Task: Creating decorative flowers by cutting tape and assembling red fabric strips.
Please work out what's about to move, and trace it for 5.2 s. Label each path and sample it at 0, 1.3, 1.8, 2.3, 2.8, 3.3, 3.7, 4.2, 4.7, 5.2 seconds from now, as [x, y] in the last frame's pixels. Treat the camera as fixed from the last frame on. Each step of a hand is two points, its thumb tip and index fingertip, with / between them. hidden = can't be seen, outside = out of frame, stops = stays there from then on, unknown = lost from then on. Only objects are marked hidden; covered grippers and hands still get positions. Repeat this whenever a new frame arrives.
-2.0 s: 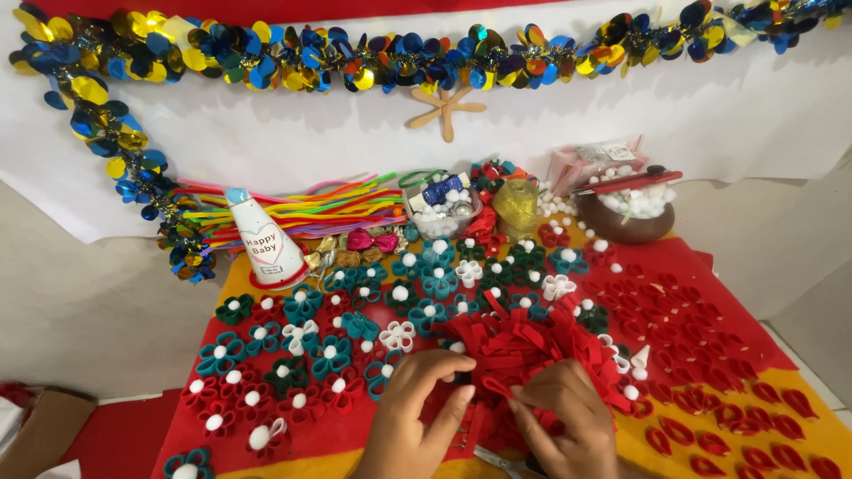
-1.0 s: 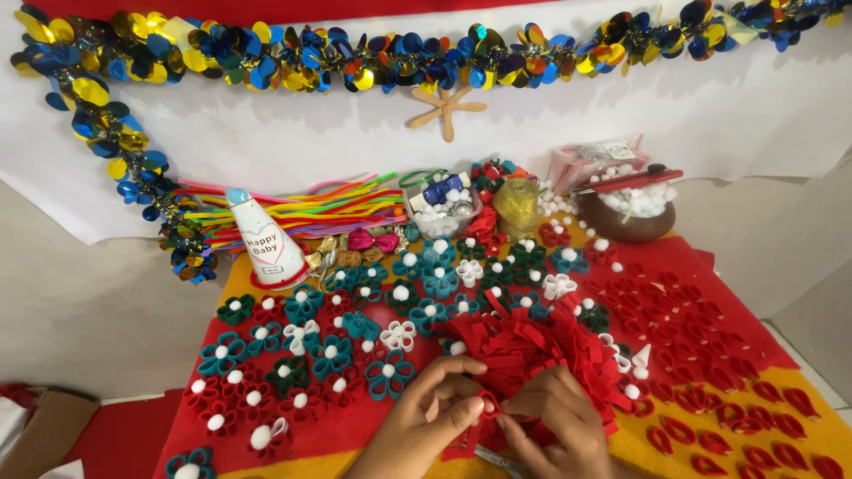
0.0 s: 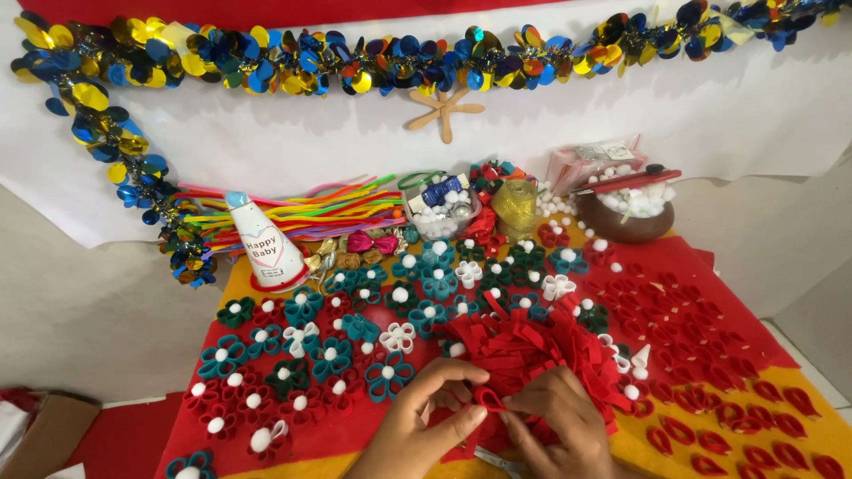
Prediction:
red fabric loop: [489, 398] hidden hidden outside [844, 469] [832, 473] stops
black-handled scissors: [503, 463] [503, 463] [503, 463] [503, 463] [503, 463] [503, 463] outside [554, 474] [570, 372] [557, 408]
left hand: [478, 416]/[486, 382] [449, 400]/[454, 373] [438, 402]/[441, 379] [441, 397]/[443, 375] [458, 399]/[462, 376] [475, 407]/[479, 381] [505, 467]/[496, 414] outside [507, 437]/[492, 372] [489, 431]/[488, 377]
right hand: [503, 419]/[508, 408] [744, 399]/[737, 391] outside outside [772, 437]/[766, 423] [746, 443]/[734, 428] outside/[563, 478] outside [597, 417]/[572, 400] [576, 451]/[546, 415]

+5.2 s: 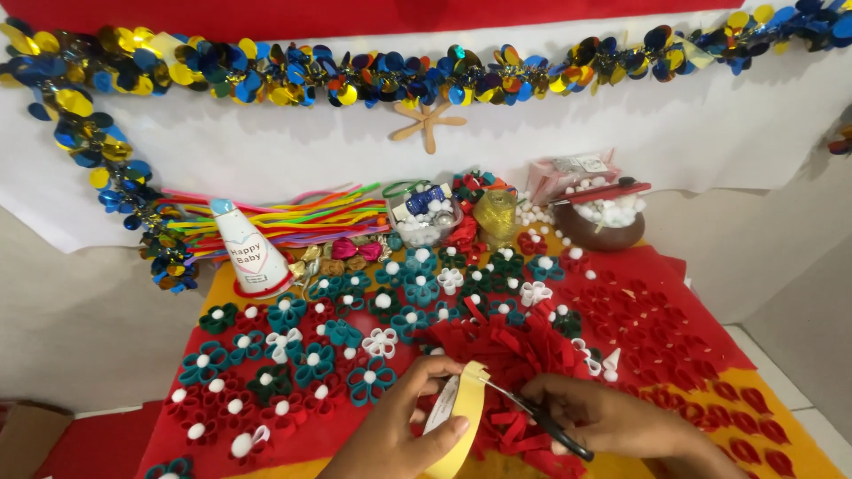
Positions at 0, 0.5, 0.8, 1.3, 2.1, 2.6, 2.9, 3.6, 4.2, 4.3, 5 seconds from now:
black-handled scissors: [532, 410] [531, 406] [532, 408] [534, 406] [538, 404] [548, 376] [530, 361] [501, 405] outside outside outside
roll of yellow tape: [453, 419] [461, 428] [458, 432] [456, 433] [459, 428] [460, 434] [449, 478] outside stops
small snippet of yellow tape: hidden hidden hidden hidden [490, 378] [514, 331] [487, 359] [465, 408] [425, 342] [427, 345] [452, 362]
left hand: [460, 426]/[462, 375] [466, 443]/[476, 387] [464, 445]/[474, 388] [463, 446]/[473, 387] [463, 443]/[473, 385] [467, 450]/[475, 391] outside/[473, 465] [456, 411]/[457, 402] [419, 372]/[421, 346] [422, 374]/[427, 348] [437, 389]/[448, 362]
right hand: [545, 446]/[518, 413] [546, 441]/[522, 412] [551, 427]/[524, 414] [552, 424]/[529, 416] [563, 420]/[532, 412] [553, 386]/[528, 390] [551, 392]/[552, 344] [527, 427]/[522, 379] outside outside [476, 411]/[476, 389]

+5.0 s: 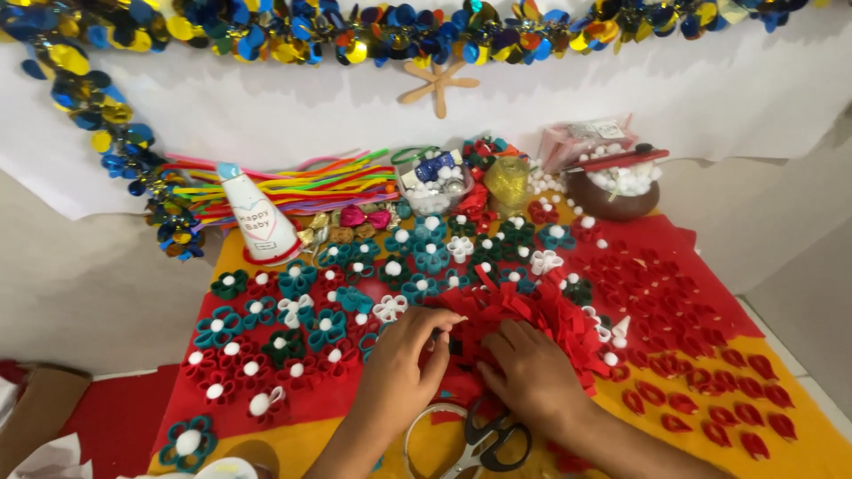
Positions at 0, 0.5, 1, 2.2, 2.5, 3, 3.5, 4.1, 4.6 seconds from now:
red fabric strip: hidden [491, 327] [492, 339] [478, 355] [473, 357] [474, 356] stops
left hand: [445, 346]/[457, 319] [455, 355]/[471, 327] [461, 351]/[457, 312] [468, 367]/[459, 321] [471, 364]/[455, 319] [467, 363]/[454, 316] [473, 371]/[455, 316] stops
right hand: [483, 367]/[483, 346] [513, 335]/[504, 320] [509, 357]/[508, 336] [489, 375]/[482, 363] [482, 378]/[478, 361] [484, 375]/[480, 367] [488, 371]/[483, 366] [489, 380]/[484, 366] [493, 371]/[486, 358]

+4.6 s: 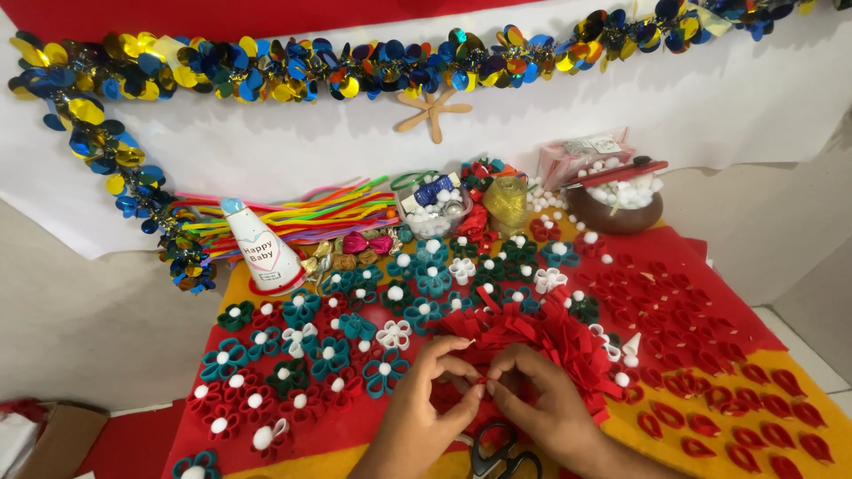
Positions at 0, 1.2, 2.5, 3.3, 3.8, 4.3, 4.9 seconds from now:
small snippet of yellow tape: [470, 341] [477, 338] hidden hidden [493, 384] stops
left hand: [479, 399]/[467, 343] [478, 405]/[476, 340] [477, 394]/[477, 351] [483, 398]/[484, 381] [480, 394]/[476, 378] stops
right hand: [498, 394]/[490, 381] [492, 396]/[489, 354] [502, 394]/[514, 344] [502, 397]/[515, 351] [512, 381]/[498, 387] [507, 380]/[496, 382] [499, 393]/[497, 380]

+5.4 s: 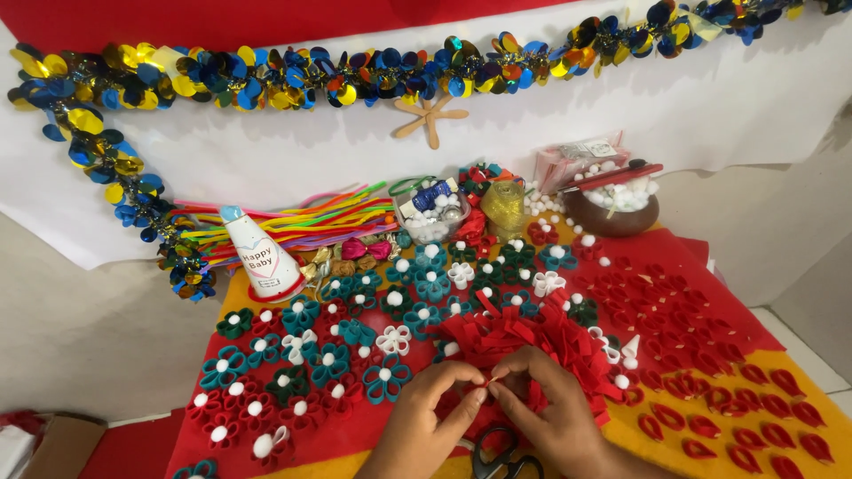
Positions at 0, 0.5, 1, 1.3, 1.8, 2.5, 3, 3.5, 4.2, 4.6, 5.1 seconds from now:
red fabric strip: [486, 382] [488, 386] [486, 381] [486, 381] [485, 379] [485, 382] [483, 380] [485, 377] [499, 358] [502, 354] [482, 385]
left hand: [480, 399]/[479, 384] [483, 400]/[480, 390] [484, 399]/[480, 387] [482, 399]/[478, 388] [482, 397]/[476, 383] [480, 398]/[475, 384] [481, 396]/[468, 371] [476, 390]/[469, 377] [475, 396]/[478, 343] [481, 399]/[479, 338] [462, 379]/[469, 347]
right hand: [498, 392]/[497, 377] [500, 396]/[503, 388] [497, 394]/[493, 377] [497, 394]/[494, 379] [497, 390]/[493, 375] [497, 392]/[489, 380] [496, 392]/[491, 382] [498, 396]/[492, 368] [514, 376]/[513, 356] [515, 376]/[519, 364] [500, 400]/[500, 386]

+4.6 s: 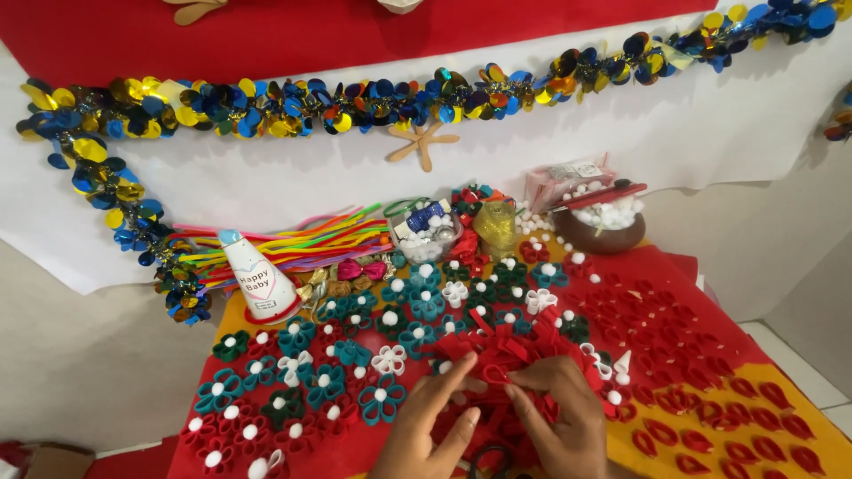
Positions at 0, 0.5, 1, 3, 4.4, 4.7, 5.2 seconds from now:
black-handled scissors: [490, 468] [490, 468] [490, 468] [490, 468] [566, 467] [585, 477] [566, 432]
roll of yellow tape: [450, 478] [450, 478] [450, 478] [450, 478] outside outside [454, 424]
red fabric strip: [495, 375] [476, 406] [481, 407] hidden outside stops
left hand: [475, 420]/[473, 359] [457, 400]/[464, 369] [456, 398]/[461, 369] outside outside outside/[457, 463] [470, 453]/[463, 384]
right hand: [509, 397]/[512, 385] [495, 421]/[495, 408] [501, 422]/[498, 412] outside outside/[573, 472] outside [571, 464]/[560, 434]

